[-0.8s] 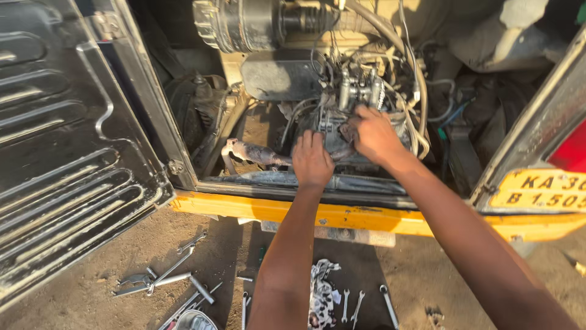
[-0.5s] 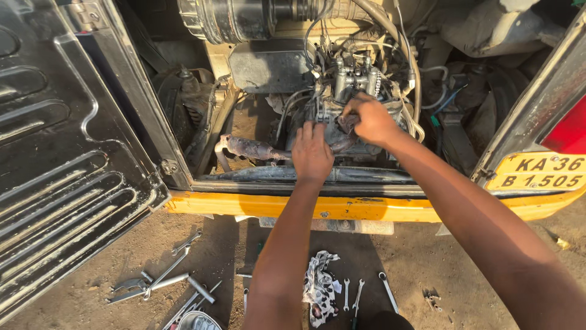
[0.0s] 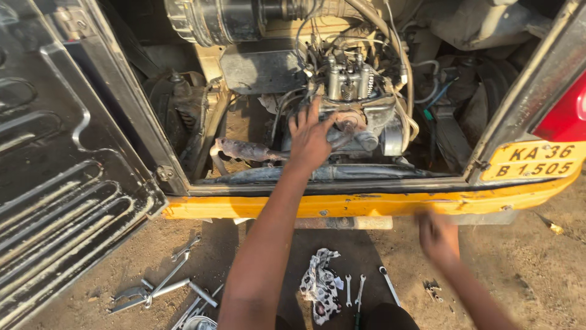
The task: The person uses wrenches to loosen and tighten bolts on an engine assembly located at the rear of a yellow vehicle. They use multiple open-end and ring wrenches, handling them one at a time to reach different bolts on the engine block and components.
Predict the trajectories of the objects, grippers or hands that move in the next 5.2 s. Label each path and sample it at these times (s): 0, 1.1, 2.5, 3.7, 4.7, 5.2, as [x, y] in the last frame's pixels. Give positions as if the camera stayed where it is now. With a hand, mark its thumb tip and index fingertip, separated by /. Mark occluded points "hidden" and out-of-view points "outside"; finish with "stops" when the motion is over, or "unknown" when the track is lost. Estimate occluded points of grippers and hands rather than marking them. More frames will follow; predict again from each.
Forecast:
long silver ring wrench: [391, 287] [391, 287] [381, 115] [378, 128] [407, 116] [399, 121]
left hand: [328, 141]/[337, 114] [323, 133]/[332, 113] [317, 125]/[318, 106] [317, 124]/[320, 104] [344, 125]/[347, 115] [359, 128]/[361, 112]

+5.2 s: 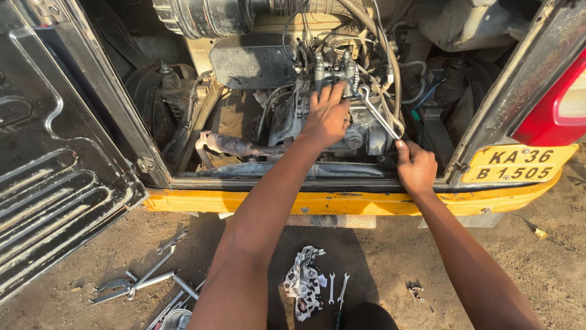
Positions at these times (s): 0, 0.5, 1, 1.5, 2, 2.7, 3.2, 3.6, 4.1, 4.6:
long silver ring wrench: [382, 118] [383, 117] [384, 121] [380, 137] [387, 121] [374, 96] [382, 106] [379, 117] [350, 184] [419, 317]
left hand: [343, 124]/[346, 109] [342, 123]/[348, 117] [346, 134]/[346, 116] [342, 127]/[344, 110] [339, 119]/[342, 104] [325, 111]/[323, 96] [332, 116]/[339, 106] [338, 122]/[341, 108] [344, 125]/[346, 113] [329, 136]/[334, 120]
right hand: [398, 141]/[402, 150] [398, 138]/[402, 150] [402, 142]/[404, 153] [399, 153]/[415, 170] [410, 132]/[446, 140] [396, 81]/[418, 69] [399, 98]/[423, 90] [385, 117]/[420, 116] [364, 193]/[391, 190] [436, 327]/outside

